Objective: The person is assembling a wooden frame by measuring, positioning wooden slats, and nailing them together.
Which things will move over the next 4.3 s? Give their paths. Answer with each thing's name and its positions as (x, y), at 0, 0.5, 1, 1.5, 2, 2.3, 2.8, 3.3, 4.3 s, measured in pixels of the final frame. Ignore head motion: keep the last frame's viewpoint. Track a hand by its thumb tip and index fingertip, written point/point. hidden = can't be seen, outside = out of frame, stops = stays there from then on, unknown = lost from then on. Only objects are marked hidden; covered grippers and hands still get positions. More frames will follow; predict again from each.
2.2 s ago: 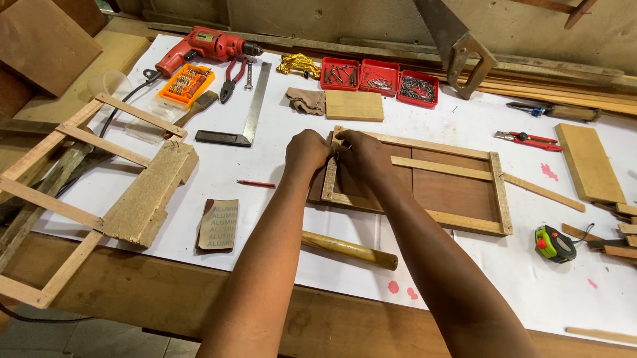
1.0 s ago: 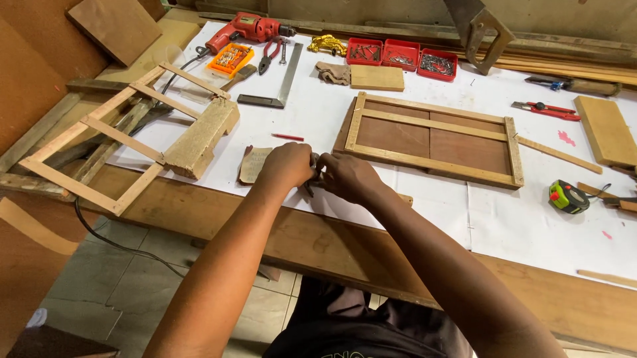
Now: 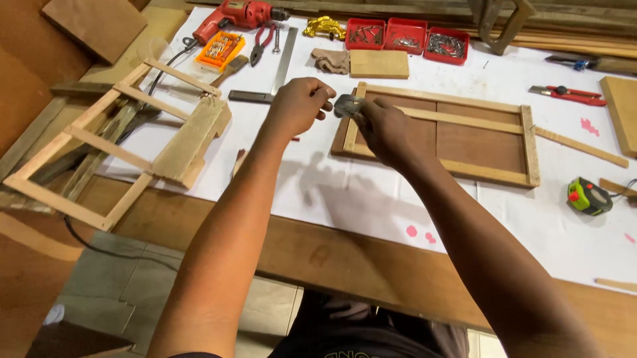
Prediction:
claw hammer with wooden handle: (360, 111) (378, 95) stops
left hand: (333, 94)/(329, 102) (351, 103)/(349, 101) (349, 106)/(348, 100) (351, 107)/(350, 100) (350, 109)/(350, 102) (349, 108)/(350, 103) (344, 112)/(343, 107) (353, 100)/(352, 96) (353, 102)/(352, 101)
right hand: (356, 116)/(363, 115) (377, 92)/(385, 94) (376, 90)/(381, 97) (377, 87)/(382, 98) (373, 89)/(380, 95) (371, 89)/(380, 95) (372, 90)/(381, 95) (375, 89)/(380, 97) (378, 91)/(381, 98)

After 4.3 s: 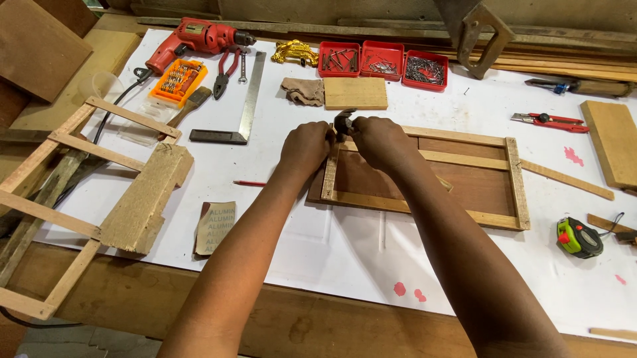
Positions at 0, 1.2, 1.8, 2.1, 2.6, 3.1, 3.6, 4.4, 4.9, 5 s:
claw hammer with wooden handle: (351, 127) (359, 128) (356, 128) (354, 128) (366, 137) (368, 138) (367, 140) (362, 127) stops
left hand: (329, 139)/(327, 137) (337, 141)/(331, 139) (335, 138)/(329, 138) (335, 141)/(328, 139) (338, 146)/(330, 137) stops
right hand: (354, 130)/(358, 134) (358, 130)/(364, 134) (356, 132)/(359, 134) (354, 128)/(359, 131) (368, 140)/(373, 143) (366, 141)/(367, 141) (369, 146)/(369, 142) (361, 133)/(362, 129) stops

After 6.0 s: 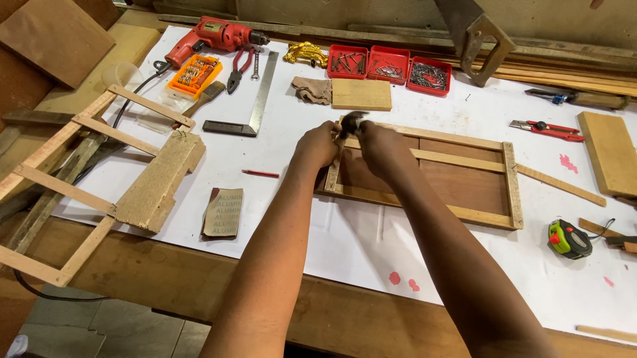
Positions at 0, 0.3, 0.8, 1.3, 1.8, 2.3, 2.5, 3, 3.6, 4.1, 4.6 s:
claw hammer with wooden handle: (358, 127) (365, 111) (366, 116) (316, 141) (292, 182) (292, 176) (299, 159) stops
rectangular wooden frame: (423, 172) (423, 173) (425, 171) (425, 162) (425, 162) (425, 162) (425, 162) (415, 156) (413, 156) (412, 156) (395, 145)
left hand: (339, 143)/(336, 129) (338, 143)/(335, 130) (339, 142)/(333, 128) (307, 121)/(313, 130) (284, 130)/(288, 122) (305, 131)/(306, 119) (344, 142)/(332, 128) (349, 150)/(335, 132) (350, 150)/(335, 132) (354, 150)/(336, 129) (495, 184)/(496, 154)
right hand: (361, 131)/(365, 132) (364, 118)/(369, 119) (366, 120)/(373, 121) (316, 147)/(323, 145) (275, 150)/(297, 136) (302, 149)/(310, 142) (388, 149)/(394, 136) (507, 176)/(519, 169) (510, 179)/(523, 169) (512, 177)/(527, 169) (559, 182)/(579, 169)

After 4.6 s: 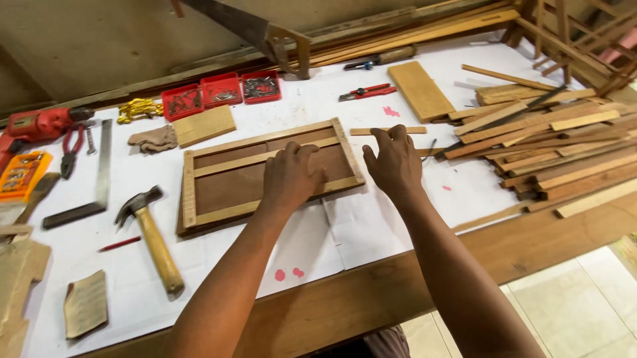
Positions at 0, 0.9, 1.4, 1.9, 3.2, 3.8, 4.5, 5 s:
reddish-brown wooden slat: hidden hidden hidden hidden (559, 71) (557, 87) (565, 83) (565, 83)
thin brown wooden slat: hidden hidden hidden hidden hidden (550, 112) (571, 92) (554, 101)
left hand: (323, 172)/(312, 148) (496, 134)/(502, 119) (495, 139)/(503, 115) (495, 130)/(501, 115) (490, 103)/(492, 98) (483, 127)/(486, 122) (490, 129)/(497, 117) (485, 126)/(490, 118)
right hand: (366, 149)/(375, 133) (508, 125)/(524, 117) (513, 126)/(528, 116) (521, 120)/(524, 113) (531, 125)/(542, 113) (515, 133)/(530, 121) (534, 109)/(550, 106) (525, 121)/(544, 113)

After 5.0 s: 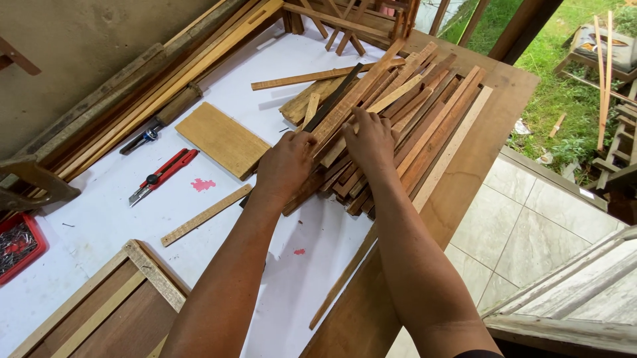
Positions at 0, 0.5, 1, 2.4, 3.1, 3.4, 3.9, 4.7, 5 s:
long pale wooden slat: hidden (354, 106) (354, 106) (369, 107) (250, 165) (175, 227) (105, 344) outside outside
left hand: (310, 155)/(310, 141) (310, 152)/(306, 135) (308, 155)/(301, 149) (310, 163)/(315, 153) (151, 241)/(161, 228) (54, 330)/(67, 312) outside outside outside
right hand: (346, 125)/(358, 106) (358, 127)/(359, 117) (348, 137)/(352, 121) (372, 98)/(369, 105) (311, 125)/(323, 104) (259, 151)/(259, 156) (189, 248)/(202, 243) (187, 264)/(200, 253) (189, 263)/(202, 252)

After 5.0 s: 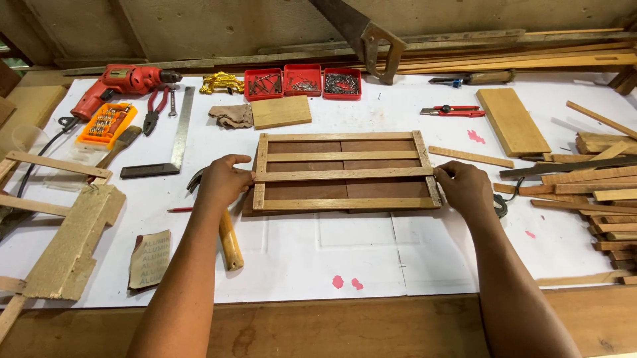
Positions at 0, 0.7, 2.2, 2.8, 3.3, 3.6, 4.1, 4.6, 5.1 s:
long pale wooden slat: (344, 174) (353, 163) (343, 174) stops
green and black tape measure: (499, 206) (499, 206) (499, 206) (499, 206) (499, 206) (499, 206) (479, 198) (499, 166) (328, 157)
left hand: (253, 176)/(249, 161) (257, 158)/(257, 150) (257, 181)/(252, 166) (161, 183)/(153, 166) (119, 203)/(111, 188) (205, 190)/(201, 175) (470, 205)/(467, 185) (512, 180)/(498, 148) (337, 165)/(334, 138)
right hand: (435, 170)/(440, 172) (452, 162)/(455, 167) (432, 171)/(435, 172) (314, 170)/(318, 164) (197, 199)/(198, 191) (241, 188)/(240, 180) (471, 191)/(476, 174) (484, 176)/(501, 152) (355, 146)/(337, 151)

